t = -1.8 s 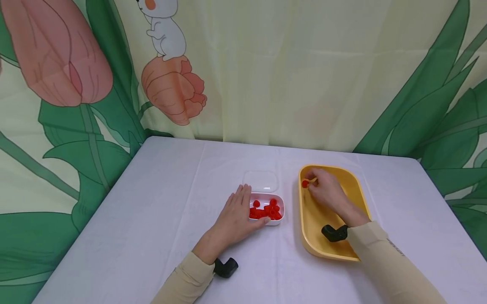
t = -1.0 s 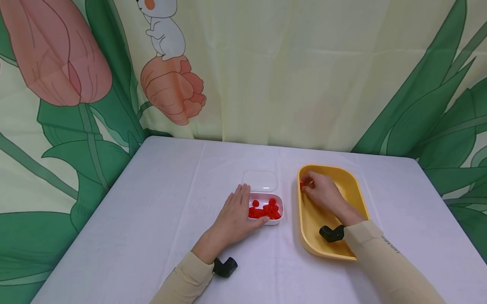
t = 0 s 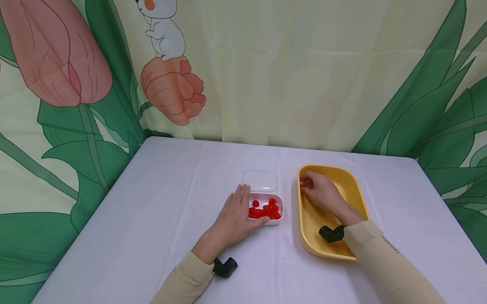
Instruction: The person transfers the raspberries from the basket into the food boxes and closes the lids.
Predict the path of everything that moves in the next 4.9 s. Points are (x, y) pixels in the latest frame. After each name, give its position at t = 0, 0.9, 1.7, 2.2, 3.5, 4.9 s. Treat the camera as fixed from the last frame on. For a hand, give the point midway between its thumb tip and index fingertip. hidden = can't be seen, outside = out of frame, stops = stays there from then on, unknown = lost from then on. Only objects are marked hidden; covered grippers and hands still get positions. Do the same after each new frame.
red raspberry: (301, 184) (303, 191) (304, 187) (304, 182) (283, 195) (272, 201)
right hand: (304, 187) (306, 189) (308, 185) (308, 182) (286, 194) (273, 200)

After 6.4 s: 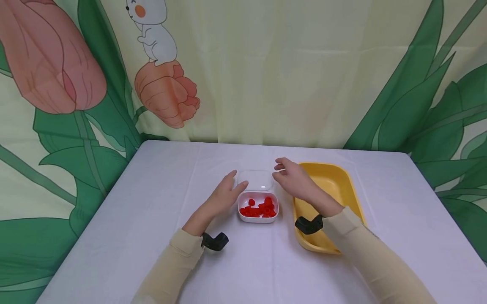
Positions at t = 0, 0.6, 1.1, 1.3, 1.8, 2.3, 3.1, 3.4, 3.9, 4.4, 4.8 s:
left hand: (244, 178) (243, 164) (248, 161) (249, 162) (249, 163) (245, 161) (237, 159) (236, 159) (242, 167) (241, 168) (244, 171)
right hand: (276, 168) (271, 167) (265, 168) (263, 169) (263, 171) (265, 168) (269, 161) (269, 161) (268, 166) (269, 169) (270, 171)

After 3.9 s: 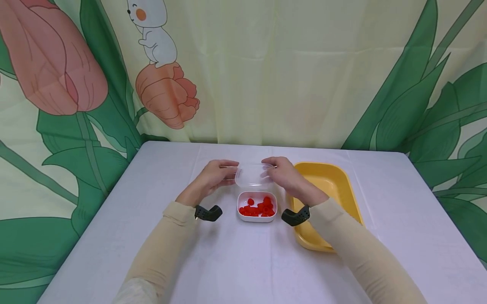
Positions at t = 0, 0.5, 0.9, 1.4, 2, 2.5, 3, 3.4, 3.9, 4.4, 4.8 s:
clear plastic food box lid: (253, 175) (254, 176) (254, 178) (256, 180) (255, 182) (256, 195) (255, 200) stops
left hand: (241, 167) (240, 168) (242, 170) (243, 174) (241, 184) (242, 198) (245, 207) (245, 210) (249, 213) stops
right hand: (267, 166) (267, 168) (268, 170) (272, 174) (271, 185) (274, 201) (270, 211) (267, 216) (264, 213) stops

